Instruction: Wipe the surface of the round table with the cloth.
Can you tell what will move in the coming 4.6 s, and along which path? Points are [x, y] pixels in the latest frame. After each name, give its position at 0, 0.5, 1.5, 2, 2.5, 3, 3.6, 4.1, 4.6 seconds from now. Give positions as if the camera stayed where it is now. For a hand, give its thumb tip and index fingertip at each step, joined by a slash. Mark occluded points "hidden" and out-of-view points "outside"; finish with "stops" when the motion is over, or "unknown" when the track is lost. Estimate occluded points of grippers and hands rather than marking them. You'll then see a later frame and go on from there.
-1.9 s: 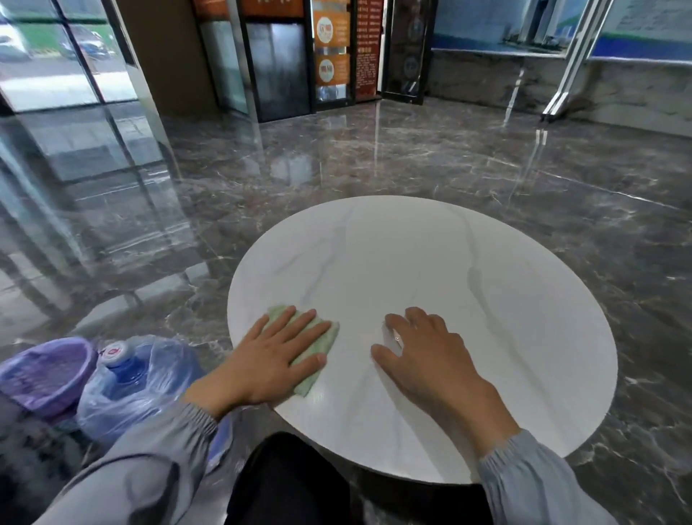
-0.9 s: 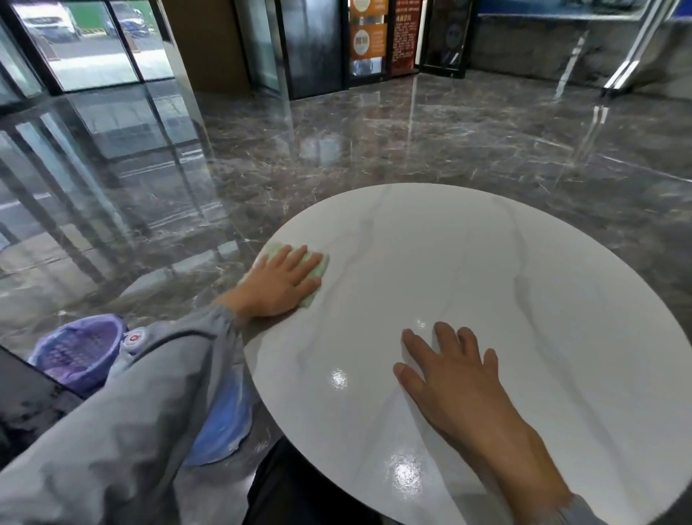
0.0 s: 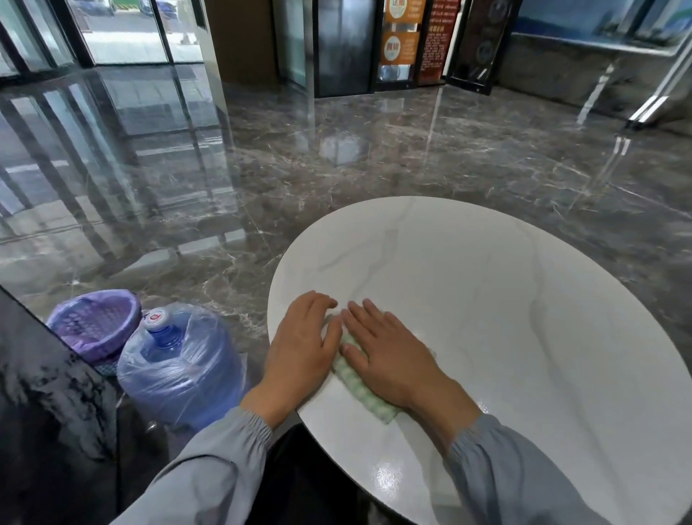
green striped cloth: [376, 366] [423, 326] [574, 349] [519, 311] [507, 308] [545, 290] [491, 272] [440, 250] [448, 240]
left hand: [334, 319]/[334, 309] [343, 325]/[334, 321] stops
right hand: [348, 341]/[346, 306] [392, 318]/[396, 294] [548, 338]/[564, 316] [487, 295]/[501, 279] [481, 297]/[493, 278] [515, 276]/[528, 264] [470, 265]/[480, 250] [417, 247]/[423, 232] [431, 236]/[438, 224]

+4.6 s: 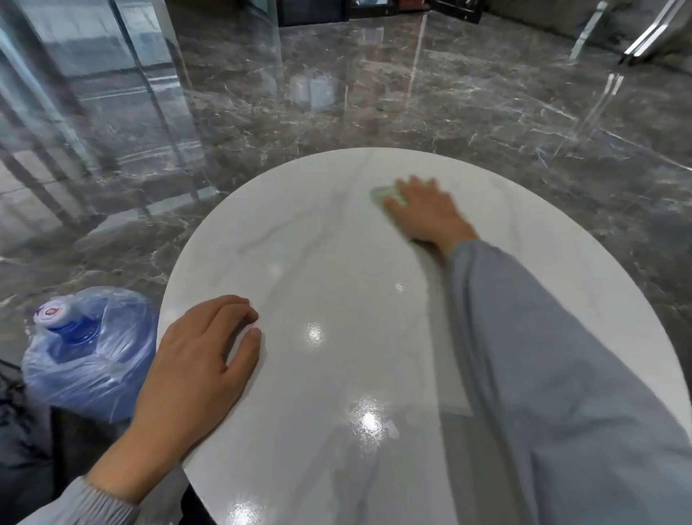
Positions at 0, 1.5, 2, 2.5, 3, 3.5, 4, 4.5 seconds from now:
green striped cloth: [409, 203] [433, 229] [257, 294] [506, 272] [310, 336] [366, 335] [371, 328] [340, 521]
left hand: [251, 336]/[252, 324] [243, 335]/[245, 316] [209, 325]/[195, 292] [234, 332]/[229, 303] [217, 323]/[218, 295] [186, 325]/[197, 291] [195, 323]/[208, 292] [221, 327]/[230, 305]
right hand: [387, 199]/[398, 183] [403, 221]/[416, 201] [223, 306]/[219, 265] [475, 258]/[492, 238] [278, 350]/[283, 298] [329, 353]/[327, 304] [339, 336]/[343, 290] outside/[288, 479]

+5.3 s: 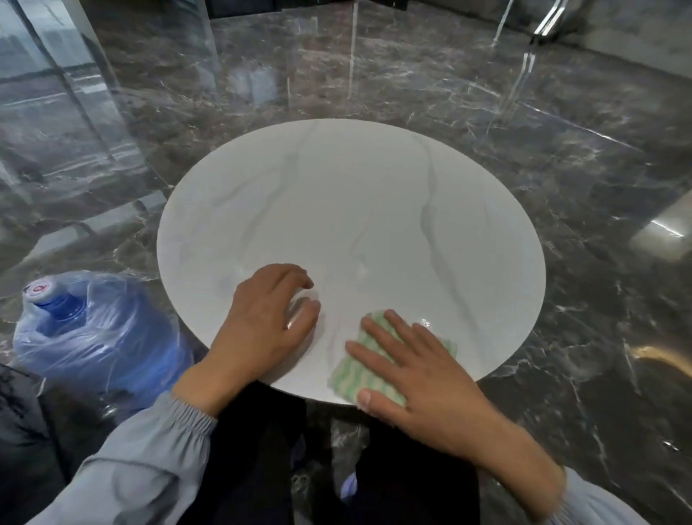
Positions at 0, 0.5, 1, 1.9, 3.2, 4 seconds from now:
green striped cloth: [389, 360] [430, 351] [508, 301] [461, 244] [493, 195] [312, 167]
left hand: [310, 302]/[307, 289] [330, 326]/[326, 313] [329, 328]/[327, 317] [318, 307]/[322, 301] [325, 251]/[319, 238] [312, 228]/[306, 215]
right hand: [364, 391]/[351, 338] [391, 361]/[395, 316] [491, 294]/[497, 266] [439, 238]/[448, 216] [476, 183]/[490, 177] [293, 165]/[302, 149]

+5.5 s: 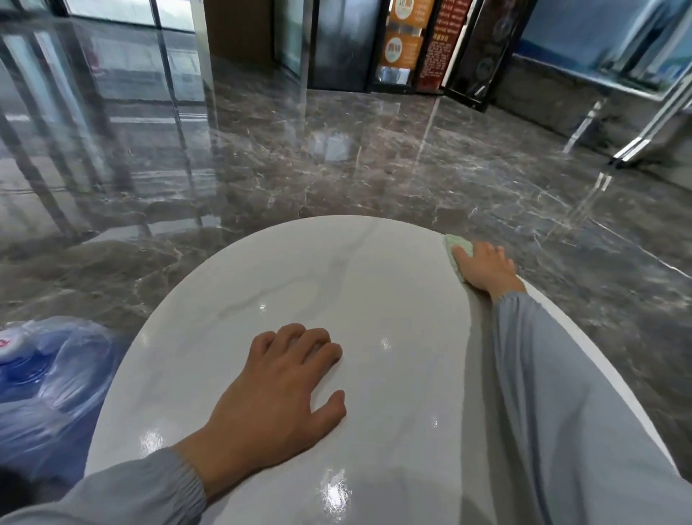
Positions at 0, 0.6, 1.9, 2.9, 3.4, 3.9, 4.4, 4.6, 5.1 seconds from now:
green striped cloth: [474, 259] [238, 270] [198, 332] [309, 356] outside [394, 399] [318, 339] [474, 358] [329, 318]
left hand: [339, 396]/[333, 366] [338, 396]/[327, 385] [46, 415]/[60, 414] [193, 452]/[195, 429] [203, 458]/[194, 439] [209, 469]/[201, 443] [192, 463]/[187, 444] [191, 465]/[185, 444] [201, 465]/[190, 441]
right hand: [455, 248]/[474, 248] [212, 281]/[210, 250] [156, 346]/[166, 303] [272, 359]/[288, 317] outside [361, 388]/[377, 345] [283, 332]/[303, 297] [448, 343]/[464, 319] [290, 311]/[313, 282]

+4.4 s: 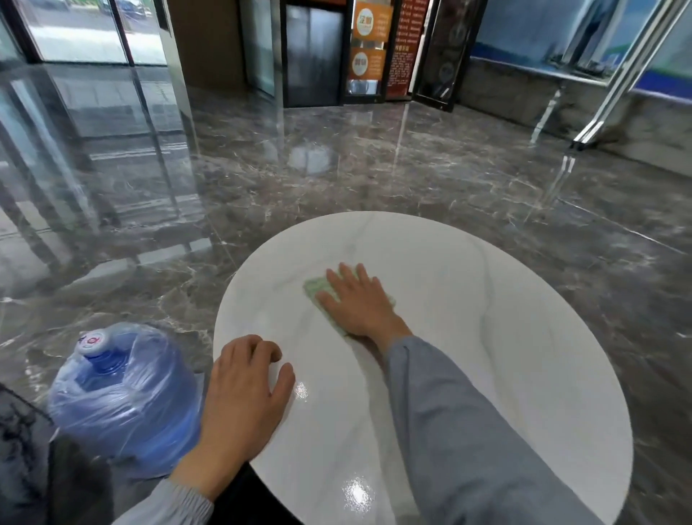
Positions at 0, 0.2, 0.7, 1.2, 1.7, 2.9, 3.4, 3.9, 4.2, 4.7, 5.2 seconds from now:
green striped cloth: [345, 298] [458, 300] [349, 285] [418, 270] [440, 263] [494, 264] [261, 277] [413, 241] [466, 249] [307, 239] [291, 340]
left hand: [284, 369]/[274, 364] [284, 370]/[273, 364] [289, 371]/[276, 362] [284, 369]/[276, 360] [286, 371]/[279, 362] [287, 334]/[285, 323] [280, 331]/[281, 323] [275, 329]/[281, 324] [276, 329]/[281, 324] [276, 324]/[280, 321] [249, 317]/[255, 324]
right hand: [321, 294]/[329, 271] [438, 290]/[448, 274] [322, 281]/[334, 261] [397, 260]/[407, 248] [418, 254]/[429, 244] [473, 254]/[488, 250] [240, 286]/[236, 263] [396, 233]/[407, 225] [449, 240]/[461, 236] [288, 242]/[288, 227] [260, 362]/[242, 332]

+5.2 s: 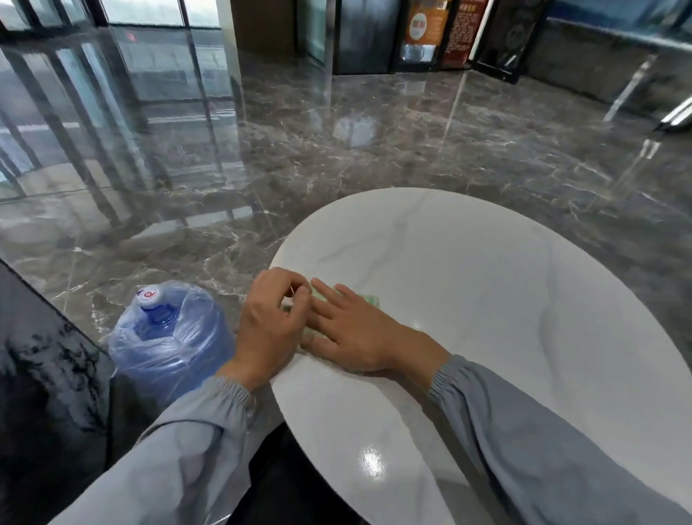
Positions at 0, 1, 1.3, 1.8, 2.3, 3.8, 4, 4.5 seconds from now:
green striped cloth: [337, 316] [454, 451] [573, 497] [432, 432] [558, 481] [625, 524] [640, 484] [676, 440]
left hand: [298, 289]/[303, 296] [317, 363]/[342, 360] [341, 373]/[361, 376] [346, 376]/[360, 376] [341, 376]/[356, 378] [381, 411]/[375, 401] [381, 416]/[374, 402] [386, 413]/[383, 404]
right hand: [305, 335]/[289, 302] [420, 463]/[420, 397] [547, 489]/[545, 429] [396, 440]/[399, 384] [526, 468]/[530, 413] [606, 511]/[606, 449] [611, 456]/[623, 416] [656, 418]/[676, 395]

